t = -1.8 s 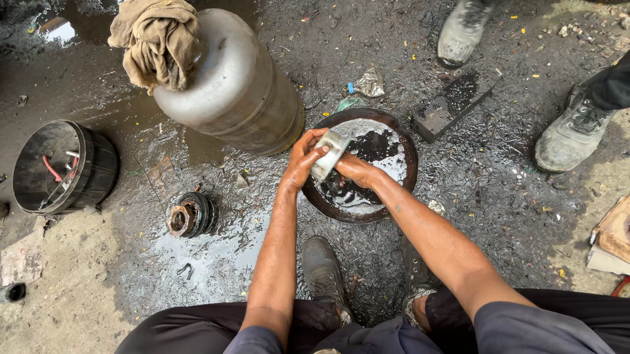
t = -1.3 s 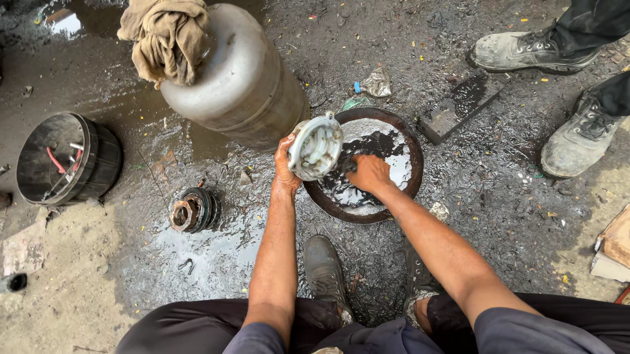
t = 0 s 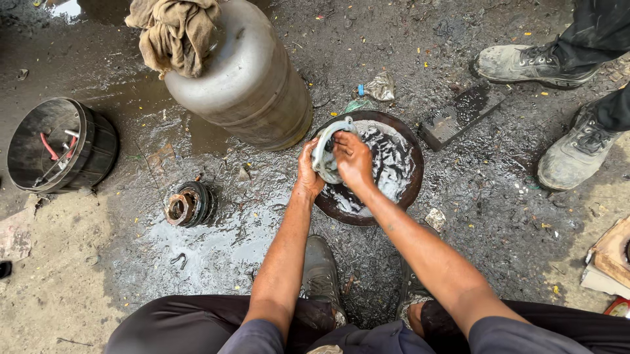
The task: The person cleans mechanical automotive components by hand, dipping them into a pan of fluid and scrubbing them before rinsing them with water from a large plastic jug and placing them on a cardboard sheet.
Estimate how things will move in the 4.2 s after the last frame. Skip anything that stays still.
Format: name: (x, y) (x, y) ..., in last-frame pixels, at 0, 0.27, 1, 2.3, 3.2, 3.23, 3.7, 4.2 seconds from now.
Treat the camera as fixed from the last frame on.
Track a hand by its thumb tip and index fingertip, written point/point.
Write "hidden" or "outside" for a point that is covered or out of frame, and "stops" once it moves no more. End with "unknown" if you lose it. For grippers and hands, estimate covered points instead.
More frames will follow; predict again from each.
silver metal hub cap: (333, 149) (337, 149) (335, 142) (363, 141) (497, 175) (505, 181) outside outside
small dark scrubbing rag: (332, 147) hidden hidden (322, 136) (348, 164) (349, 165) (350, 163) (346, 175)
left hand: (312, 142)/(323, 138) (313, 140)/(323, 137) (323, 131)/(333, 133) (324, 133)/(321, 125) (355, 167)/(350, 154) (355, 166)/(351, 154) (356, 164)/(350, 151) (352, 175)/(347, 164)
right hand: (336, 147)/(334, 135) (329, 159)/(322, 147) (344, 161)/(338, 142) (378, 131)/(372, 131) (512, 174)/(510, 168) (523, 179)/(521, 172) outside outside

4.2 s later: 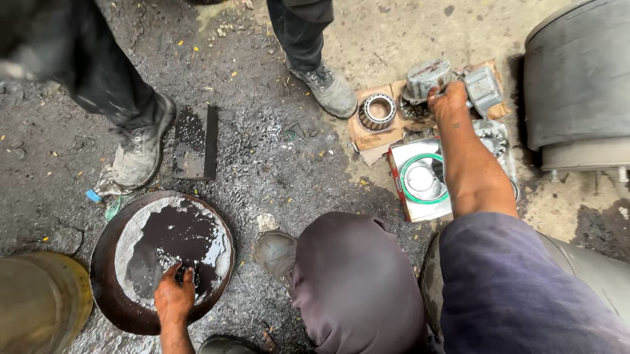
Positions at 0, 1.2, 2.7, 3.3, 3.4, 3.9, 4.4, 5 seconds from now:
silver metal hub cap: (428, 81) hidden hidden hidden hidden hidden hidden (417, 89)
small dark scrubbing rag: (185, 275) (188, 281) (140, 289) (143, 279) (138, 288) (125, 284) (132, 283) (147, 284)
left hand: (189, 271)/(177, 265) (196, 290)/(183, 280) outside (125, 306)/(111, 302) (125, 313)/(113, 305) (104, 295)/(113, 283) (118, 291)/(113, 286) (135, 291)/(128, 286)
right hand: (450, 83)/(444, 79) (221, 138)/(225, 139) (159, 298)/(130, 293) (160, 269)/(156, 259) (149, 273)/(146, 266) (126, 274)/(130, 276) (133, 271)/(131, 285) (134, 267)/(142, 263)

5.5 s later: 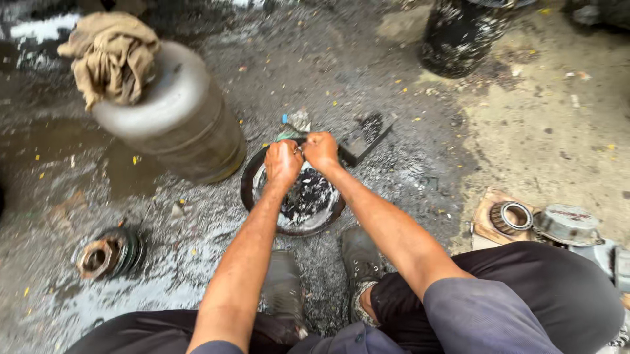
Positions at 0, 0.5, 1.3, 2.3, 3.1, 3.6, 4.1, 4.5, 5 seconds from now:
round rusty metal pan: (293, 187) (293, 187) (293, 187) (293, 187) (293, 187) (293, 187) (310, 181) (310, 170) (334, 123)
small dark scrubbing rag: (299, 147) (300, 111) (301, 180) (304, 175) (299, 180) (300, 186) (301, 182) (296, 171) (322, 132)
tall greasy black bucket: (465, 34) (465, 34) (465, 34) hidden (419, 31) (414, 54) (420, 45) stops
left hand: (296, 150)/(294, 150) (289, 123)/(290, 119) (301, 192)/(296, 188) (303, 181)/(291, 182) (297, 184)/(289, 181) (292, 182)/(295, 179) (274, 186)/(271, 182) (293, 182)/(290, 162) (330, 154)/(335, 128)
right hand: (306, 143)/(316, 148) (307, 112)/(309, 107) (430, 38)/(421, 50) unknown

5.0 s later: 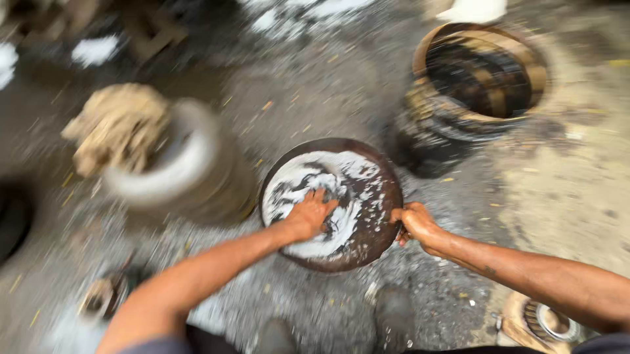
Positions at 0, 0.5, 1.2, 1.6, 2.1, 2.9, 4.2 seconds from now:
round rusty metal pan: (331, 205) (468, 131) (629, 37) (594, 17) outside (536, 4) (544, 10)
small dark scrubbing rag: (323, 200) (438, 113) (511, 52) (488, 61) (487, 70) (556, 70) (556, 42)
left hand: (326, 231)/(337, 200) (432, 122)/(452, 110) (510, 59)/(525, 34) (488, 67)/(493, 45) (493, 63)/(480, 59) (552, 67)/(571, 50) (530, 63)/(547, 55)
right hand: (394, 215)/(393, 223) (533, 170)/(526, 181) outside outside (599, 19)/(628, 12) (583, 33)/(615, 10) (599, 39)/outside

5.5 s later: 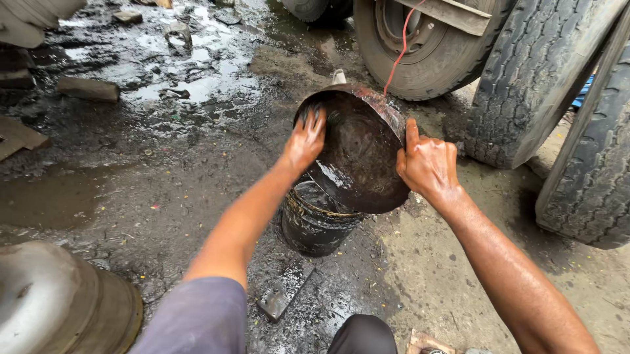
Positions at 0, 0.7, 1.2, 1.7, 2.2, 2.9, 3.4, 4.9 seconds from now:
round rusty metal pan: (352, 148) (353, 145) (353, 142) (354, 147) (351, 144) (347, 142) (351, 139) (386, 135)
small dark scrubbing rag: (317, 113) (328, 121) (391, 178) (353, 145) (349, 183) (318, 154) hidden (323, 142)
left hand: (317, 139)/(320, 125) (331, 125)/(322, 120) (387, 185)/(398, 181) (344, 155)/(354, 139) (338, 197)/(352, 182) (319, 159)/(314, 149) (330, 186)/(331, 183) (331, 140)/(328, 146)
right hand: (405, 151)/(413, 120) (406, 150)/(419, 120) (402, 142)/(424, 126) (402, 145)/(419, 126) (397, 158)/(414, 127) (397, 153)/(409, 136) (398, 154)/(412, 139) (435, 159)/(441, 161)

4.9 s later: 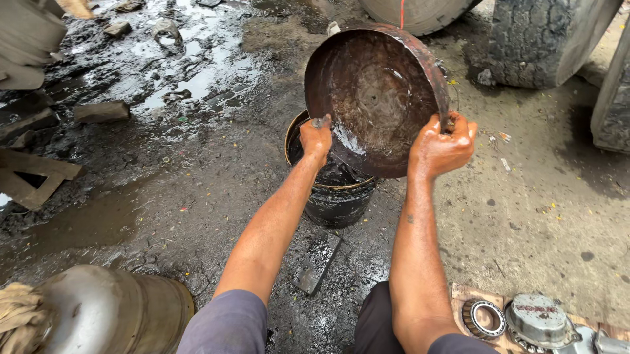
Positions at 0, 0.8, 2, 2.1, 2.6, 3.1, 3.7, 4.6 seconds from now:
round rusty metal pan: (375, 102) (375, 99) (372, 105) (372, 104) (368, 106) (369, 104) (368, 105) (358, 108)
small dark scrubbing rag: (321, 123) (325, 135) (329, 129) (332, 127) (339, 129) (330, 122) (335, 121) (393, 92)
left hand: (328, 119)/(328, 126) (338, 137)/(329, 140) (314, 112)/(324, 119) (318, 113)/(324, 118) (338, 118)/(335, 114) (328, 105)/(338, 125) (343, 116)/(335, 122) (390, 110)/(398, 95)
right hand: (437, 117)/(445, 117) (432, 106)/(440, 111) (428, 111)/(440, 110) (429, 110)/(439, 109) (425, 110)/(436, 110) (425, 107)/(436, 106) (425, 106)/(436, 103) (420, 107)/(433, 108)

